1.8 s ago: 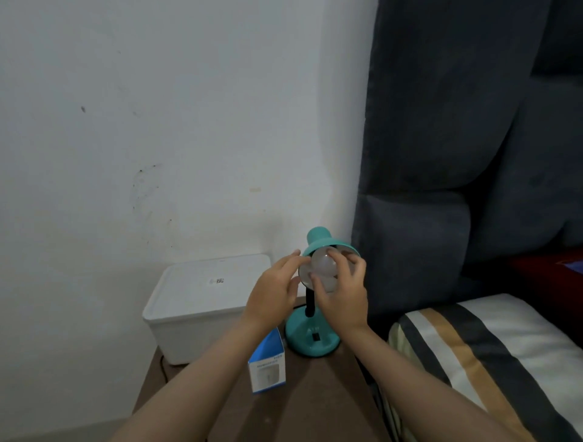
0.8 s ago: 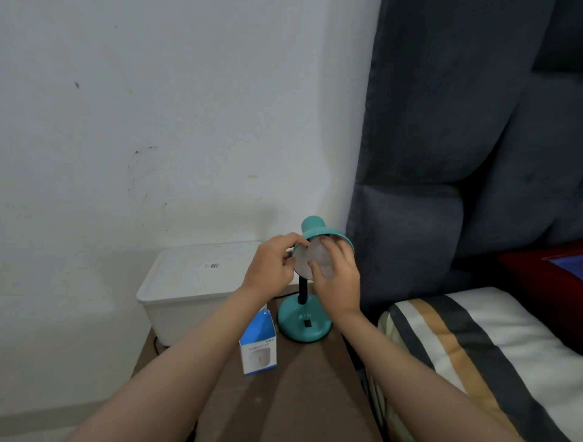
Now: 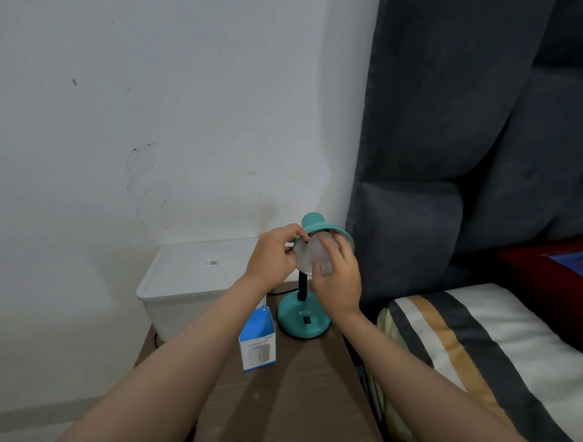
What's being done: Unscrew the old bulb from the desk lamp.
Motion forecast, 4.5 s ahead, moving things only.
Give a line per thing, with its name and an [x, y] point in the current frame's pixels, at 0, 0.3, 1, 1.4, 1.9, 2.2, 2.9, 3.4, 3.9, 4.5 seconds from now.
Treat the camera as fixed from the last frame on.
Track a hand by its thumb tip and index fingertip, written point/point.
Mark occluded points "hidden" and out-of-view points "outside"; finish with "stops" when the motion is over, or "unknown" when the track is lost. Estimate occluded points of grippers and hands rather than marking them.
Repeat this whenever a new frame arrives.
left hand: [289, 250]/[308, 240] [288, 250]/[306, 241] [288, 249]/[306, 241] [288, 250]/[306, 242] [288, 251]/[306, 244] [289, 252]/[313, 235] [288, 251]/[318, 226] stops
right hand: [317, 263]/[321, 234] [312, 256]/[325, 233] [316, 263]/[317, 239] [312, 254]/[327, 235] [313, 256]/[330, 236] [312, 255]/[333, 236] [308, 257]/[336, 236] [308, 260]/[333, 236] [314, 264]/[327, 235] [312, 256]/[335, 236]

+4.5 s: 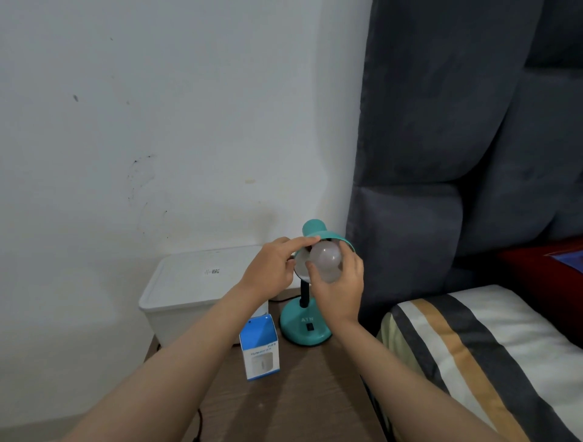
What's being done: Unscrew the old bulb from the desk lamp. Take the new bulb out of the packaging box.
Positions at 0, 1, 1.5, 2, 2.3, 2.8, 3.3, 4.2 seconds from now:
white light bulb with printed neck: [325, 255] [326, 257] [325, 258] [324, 259] [327, 259] [340, 291] [298, 364] hidden
left hand: [289, 260]/[316, 235] [289, 261]/[318, 235] [289, 260]/[316, 235] [289, 261]/[317, 235] [289, 260]/[318, 235] [289, 288]/[296, 250] [258, 343]/[240, 322] [251, 350]/[241, 335]
right hand: [312, 263]/[334, 242] [324, 277]/[320, 244] [316, 271]/[328, 245] [315, 265]/[327, 242] [328, 279]/[312, 255] [328, 307]/[347, 284] [290, 370]/[305, 348] [267, 346]/[273, 326]

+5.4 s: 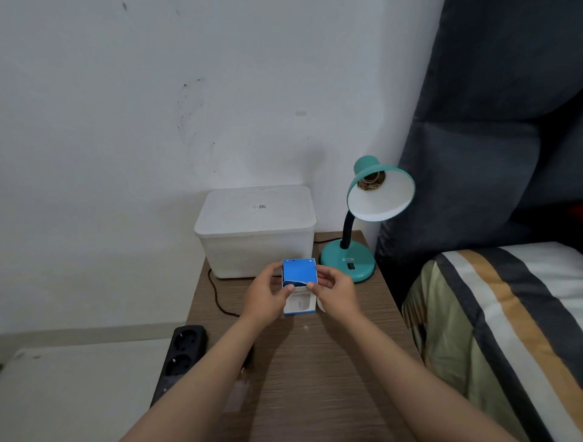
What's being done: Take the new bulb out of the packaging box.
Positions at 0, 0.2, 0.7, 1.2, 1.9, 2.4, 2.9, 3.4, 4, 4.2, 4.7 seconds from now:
white light bulb: hidden hidden hidden [296, 273] [295, 270] [297, 268] [323, 265] [327, 271] [324, 279] [339, 280] [395, 227]
left hand: [293, 285]/[285, 261] [293, 285]/[285, 262] [293, 283]/[284, 269] [292, 283]/[282, 251] [294, 285]/[281, 246] [294, 284]/[281, 247] [293, 283]/[279, 246] [292, 283]/[280, 258] [291, 283]/[287, 267] [290, 280]/[288, 269] [329, 246]/[318, 223]
right hand: [308, 284]/[314, 267] [307, 284]/[312, 267] [308, 282]/[314, 265] [307, 281]/[310, 261] [291, 274]/[301, 252] [293, 273]/[300, 251] [322, 239]/[311, 243] [305, 271]/[307, 266] [305, 274]/[307, 273] [318, 257]/[319, 265] [384, 230]/[407, 210]

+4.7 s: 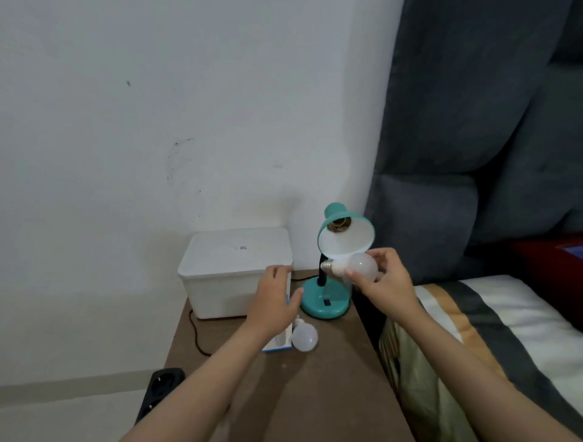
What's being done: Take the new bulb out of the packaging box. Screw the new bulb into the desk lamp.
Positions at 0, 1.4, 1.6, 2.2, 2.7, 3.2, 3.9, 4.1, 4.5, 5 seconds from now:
white light bulb: [356, 267] [344, 237] stops
left hand: [302, 285]/[292, 264] [317, 244]/[334, 225] stops
right hand: [348, 269]/[366, 252] [330, 246]/[352, 231] [333, 251]/[352, 233] [336, 247]/[354, 235] [337, 242]/[356, 234] [334, 243]/[353, 235] [336, 238]/[360, 226] [334, 250]/[349, 228] [331, 251]/[354, 233] [332, 253]/[347, 230]

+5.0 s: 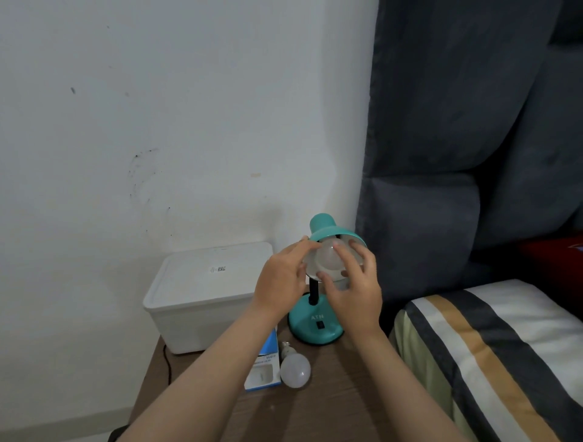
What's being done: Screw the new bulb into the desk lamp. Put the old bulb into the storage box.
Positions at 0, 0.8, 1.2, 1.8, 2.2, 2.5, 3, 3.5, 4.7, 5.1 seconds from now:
white storage box lid: [213, 273] [213, 273] [213, 273] [213, 273] [213, 273] [213, 273] [213, 273] [195, 262] outside outside
left hand: [300, 265]/[319, 243] [300, 264]/[319, 244] [300, 262]/[319, 243] [300, 262]/[318, 244] [302, 270]/[318, 242] [242, 289]/[238, 262] [186, 304]/[160, 283] [162, 306]/[133, 273] outside/[201, 433] [202, 301]/[158, 285]
right hand: [320, 272]/[335, 245] [324, 260]/[349, 253] [324, 267]/[337, 243] [323, 262]/[344, 249] [324, 263]/[348, 256] [258, 302]/[267, 291] [229, 291]/[265, 261] [222, 291]/[267, 248] outside/[320, 406] [281, 387]/[286, 352]

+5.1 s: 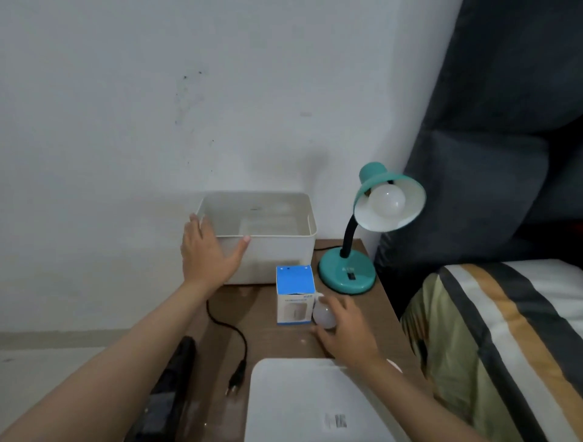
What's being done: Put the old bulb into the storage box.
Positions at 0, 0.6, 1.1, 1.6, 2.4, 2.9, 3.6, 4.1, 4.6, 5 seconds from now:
white light bulb with printed neck: [324, 312] [285, 204] [273, 213] [276, 217] [276, 217] [276, 217] hidden hidden hidden hidden
white storage box lid: [328, 410] [328, 410] [328, 410] [328, 410] outside [306, 354] [256, 205] [252, 208] [251, 212] [245, 216]
left hand: [246, 236]/[203, 217] [249, 233]/[197, 218] [248, 232]/[196, 219] [245, 230]/[193, 214] outside/[270, 440] [256, 374]/[227, 335] [239, 218]/[218, 212] [238, 222]/[214, 214] [237, 224]/[216, 220] [210, 311]/[184, 279]
right hand: [314, 325]/[320, 296] [281, 213]/[289, 192] [276, 215]/[279, 199] [290, 224]/[288, 207] outside/[386, 415] [333, 361]/[362, 320] [273, 216]/[296, 207] [270, 216]/[292, 212] [266, 219]/[289, 209] [222, 309]/[220, 299]

